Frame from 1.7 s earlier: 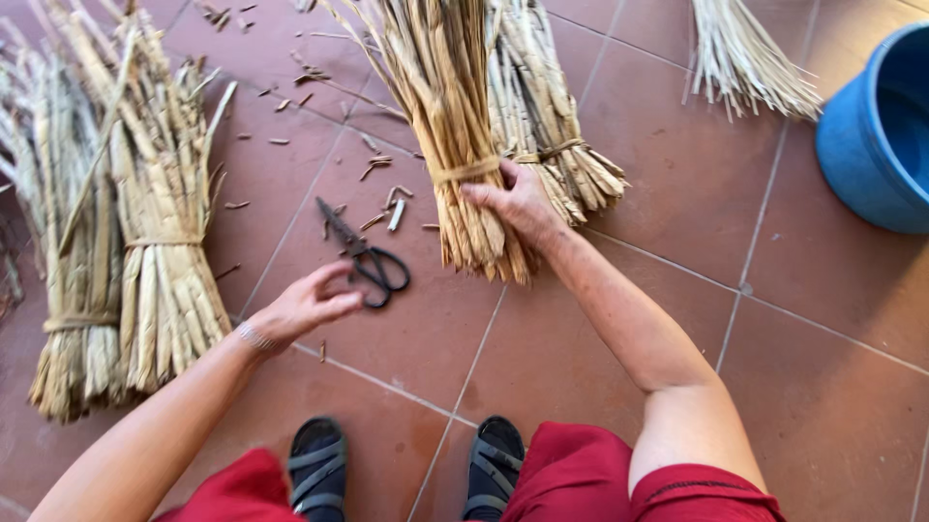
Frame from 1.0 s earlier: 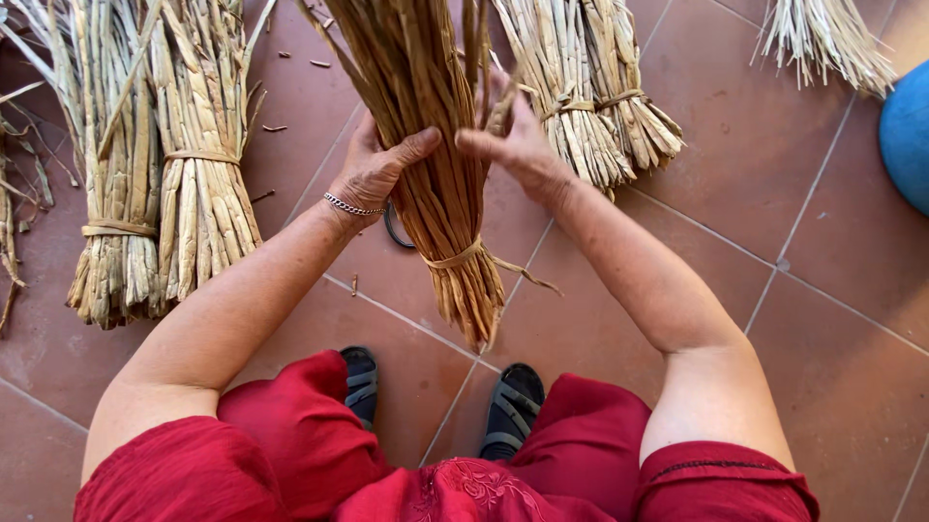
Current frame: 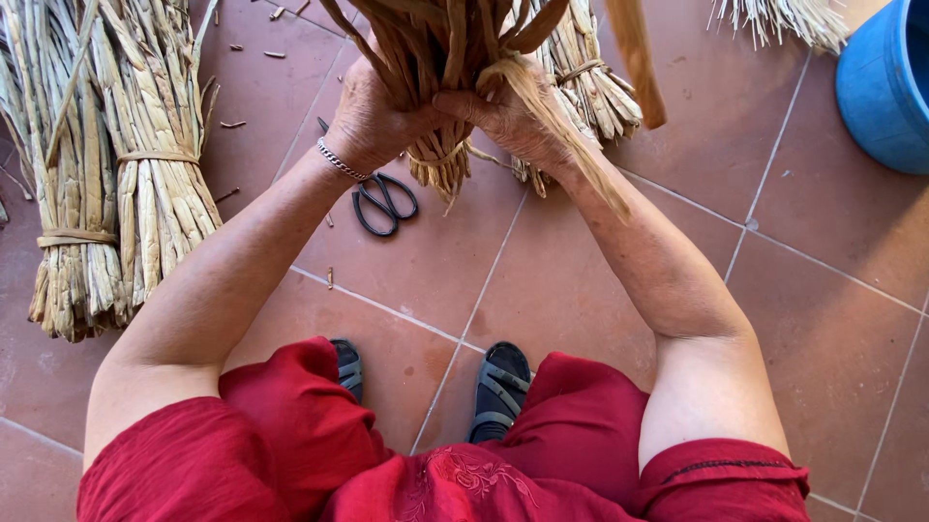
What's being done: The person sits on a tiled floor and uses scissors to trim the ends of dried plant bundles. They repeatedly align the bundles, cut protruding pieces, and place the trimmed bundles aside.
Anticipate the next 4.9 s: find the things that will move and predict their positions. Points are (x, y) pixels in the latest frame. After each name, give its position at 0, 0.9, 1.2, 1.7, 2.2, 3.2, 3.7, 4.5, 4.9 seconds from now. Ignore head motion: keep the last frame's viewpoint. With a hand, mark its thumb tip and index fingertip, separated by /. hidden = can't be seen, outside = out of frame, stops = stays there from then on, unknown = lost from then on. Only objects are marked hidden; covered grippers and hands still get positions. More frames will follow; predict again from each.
tied bundle of brown dried stalks: (436, 65) (432, 121) (444, 101) (441, 106) (450, 99) (440, 106) (426, 122) (438, 115) (420, 127)
left hand: (453, 109)/(434, 63) (399, 28)/(415, 20) (395, 68)/(340, 21) (414, 127)/(416, 93) (401, 117)/(393, 108) (392, 93)/(369, 85) (411, 157)/(369, 67) (351, 110)/(341, 80) (353, 79)/(346, 67)
right hand: (452, 115)/(477, 104) (429, 133)/(435, 59) (445, 99)/(441, 73) (443, 109)/(439, 74) (450, 116)/(453, 79) (439, 125)/(438, 90) (437, 167)/(422, 130) (438, 163)/(436, 124) (427, 209)/(422, 159)

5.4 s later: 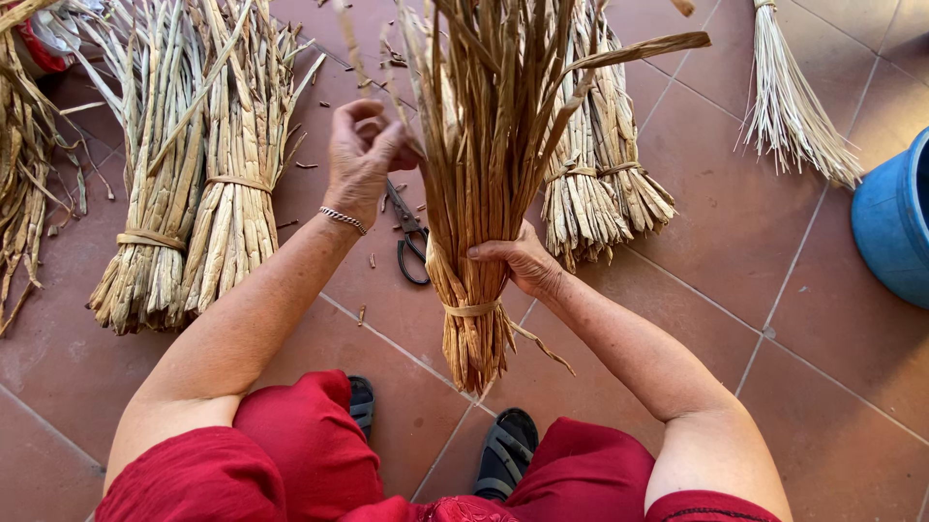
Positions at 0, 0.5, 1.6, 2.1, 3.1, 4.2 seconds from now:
tied bundle of brown dried stalks: (476, 196) (470, 189) (442, 199) (421, 182) (348, 201) (330, 215)
large black scissors: (408, 229) (408, 229) hidden hidden (426, 246) (536, 172)
left hand: (400, 130)/(382, 107) (433, 203)/(442, 141) (456, 239)/(463, 202) (450, 232)/(450, 190) (375, 224)/(371, 206) (340, 257)/(349, 240)
right hand: (474, 254)/(475, 218) (457, 251)/(469, 194) (460, 184)/(456, 154) (441, 144)/(440, 121) (438, 284)/(449, 259) (522, 196)/(500, 168)

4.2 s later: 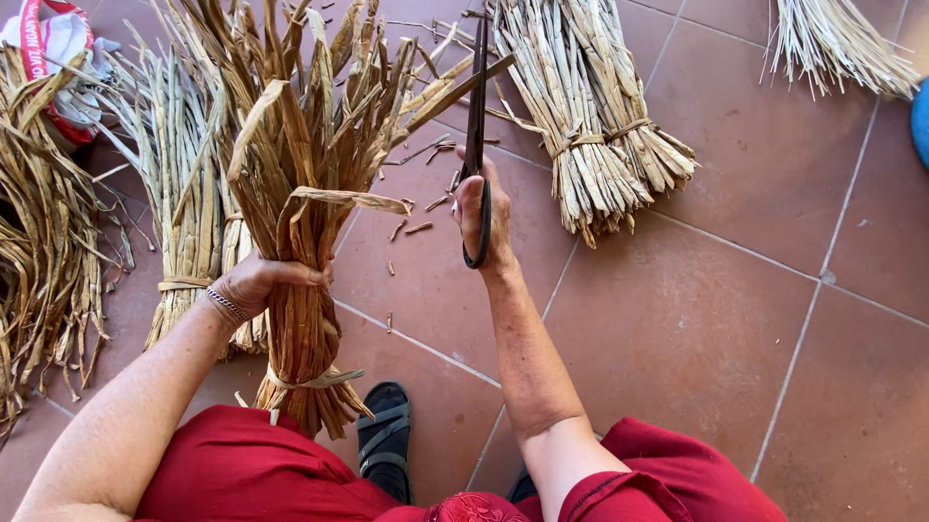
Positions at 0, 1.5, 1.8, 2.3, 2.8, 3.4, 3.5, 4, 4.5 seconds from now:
tied bundle of brown dried stalks: (298, 239) (299, 238) (295, 235) (304, 240) (302, 241) (306, 242) (306, 242) (307, 242) (324, 254)
large black scissors: (475, 152) (443, 174) (435, 192) (444, 182) (435, 188) (447, 194) (447, 191) (454, 183) (462, 162)
left hand: (313, 279)/(325, 259) (317, 286)/(330, 265) (315, 282)/(325, 263) (318, 293)/(328, 268) (321, 287)/(328, 265) (321, 292)/(331, 266) (319, 291)/(330, 262) (321, 293)/(330, 269) (325, 316)/(341, 262)
right hand: (473, 180)/(461, 152) (445, 207)/(440, 165) (431, 226)/(427, 185) (451, 213)/(431, 181) (440, 226)/(425, 189) (428, 222)/(449, 176) (428, 223)/(446, 180) (453, 212)/(444, 187) (466, 188)/(451, 180)

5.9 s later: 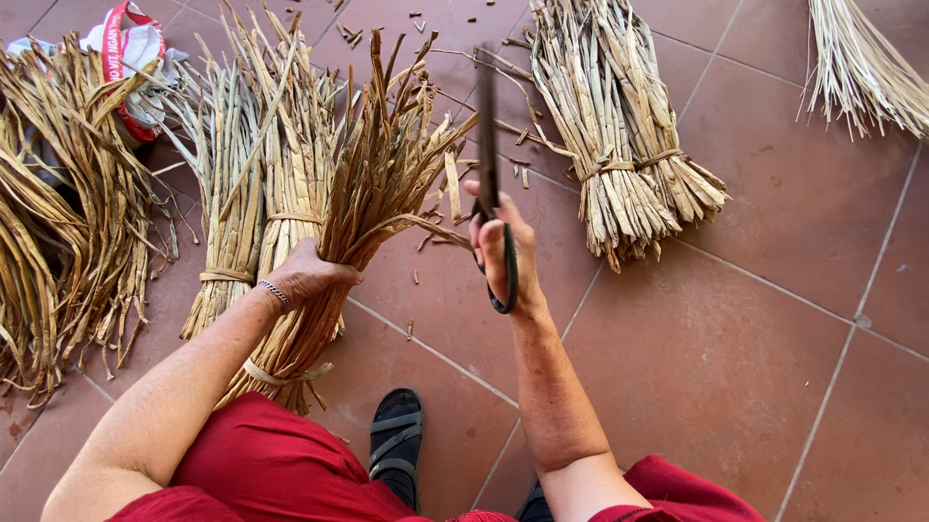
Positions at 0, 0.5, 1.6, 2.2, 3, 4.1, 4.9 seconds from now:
tied bundle of brown dried stalks: (348, 232) (362, 247) (369, 244) (357, 236) (352, 230) (315, 224) (319, 222)
large black scissors: (489, 188) (478, 186) (479, 189) (463, 199) (465, 200) (488, 201) (446, 218)
left hand: (358, 278)/(354, 256) (364, 291)/(361, 277) (360, 283)/(353, 262) (351, 262)/(338, 246) (352, 260)/(329, 242) (312, 213)/(341, 237) (317, 214)/(356, 230)
right hand: (491, 226)/(468, 190) (474, 207)/(468, 190) (458, 213)/(484, 180) (446, 227)/(462, 195) (460, 219)/(451, 202) (497, 216)/(473, 198) (440, 241)/(432, 219)

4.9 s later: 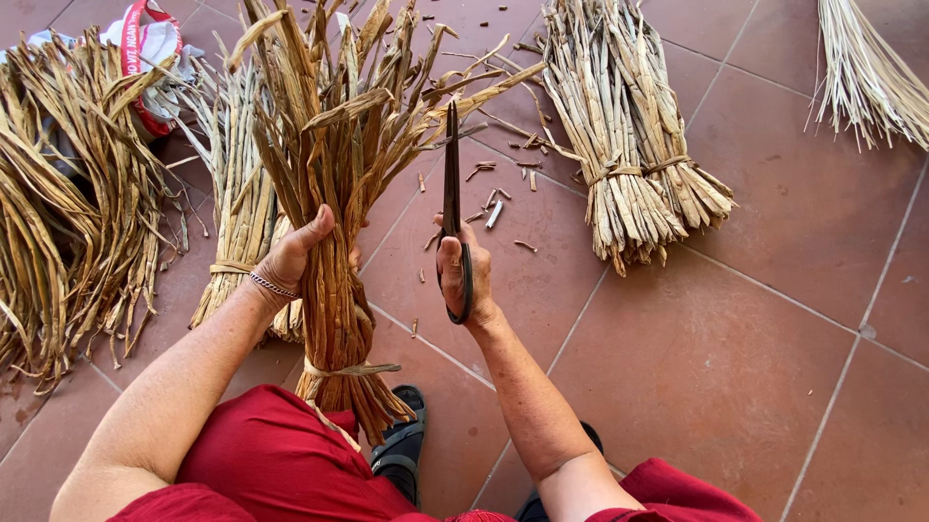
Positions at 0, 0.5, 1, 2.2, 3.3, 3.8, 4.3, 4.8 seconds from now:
large black scissors: (453, 218) (471, 205) (495, 189) (450, 216) (479, 202) (504, 212) (477, 248) (541, 190)
left hand: (325, 209)/(363, 227) (302, 207)/(353, 226) (317, 222)/(364, 242) (338, 230)/(353, 242) (338, 230)/(353, 238) (313, 216)/(359, 232) (300, 213)/(353, 232) (298, 216)/(351, 238)
right hand: (447, 240)/(439, 218) (465, 226)/(454, 201) (485, 220)/(479, 179) (460, 251)/(438, 220) (481, 231)/(462, 203) (482, 220)/(500, 214) (467, 262)/(483, 253) (532, 214)/(522, 184)

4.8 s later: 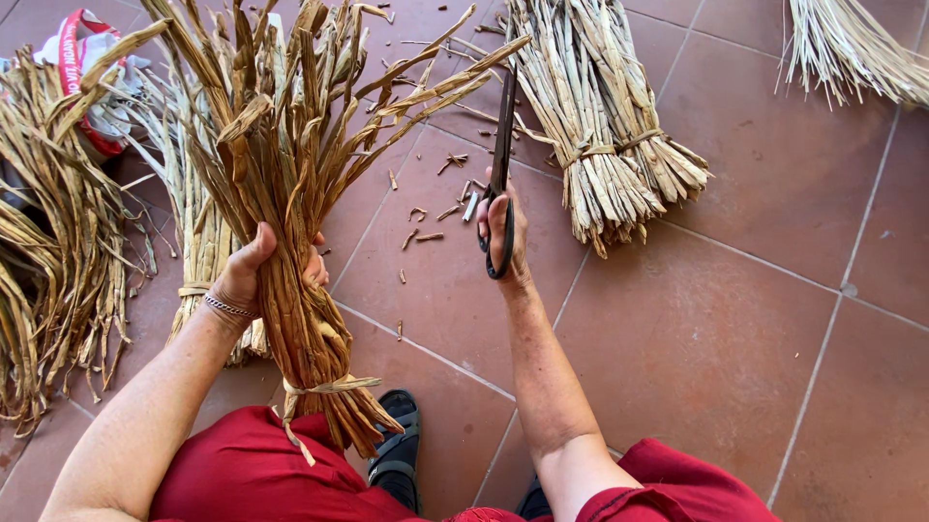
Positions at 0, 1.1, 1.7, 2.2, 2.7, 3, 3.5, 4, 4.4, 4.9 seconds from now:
tied bundle of brown dried stalks: (286, 239) (293, 245) (291, 246) (286, 233) (298, 213) (307, 209) (368, 219) (379, 208) (366, 202) (366, 210)
large black scissors: (499, 174) (583, 147) (546, 145) (513, 156) (427, 260) (411, 291) stops
left hand: (259, 227)/(320, 243) (269, 236)/(325, 254) (275, 245)/(325, 258) (270, 224)/(320, 237) (327, 225)/(329, 215) (320, 208)/(333, 202) (351, 209)/(380, 199) (347, 201)/(359, 188) (365, 216)/(345, 180) (337, 206)/(340, 195)
right hand: (501, 199)/(489, 169) (539, 171)/(524, 150) (527, 167)/(492, 152) (519, 169)/(500, 169) (459, 276)/(476, 261) (424, 264)/(441, 240) (374, 235)/(374, 211) (402, 221)/(404, 204) (384, 239)/(384, 222) (409, 222)/(403, 216)

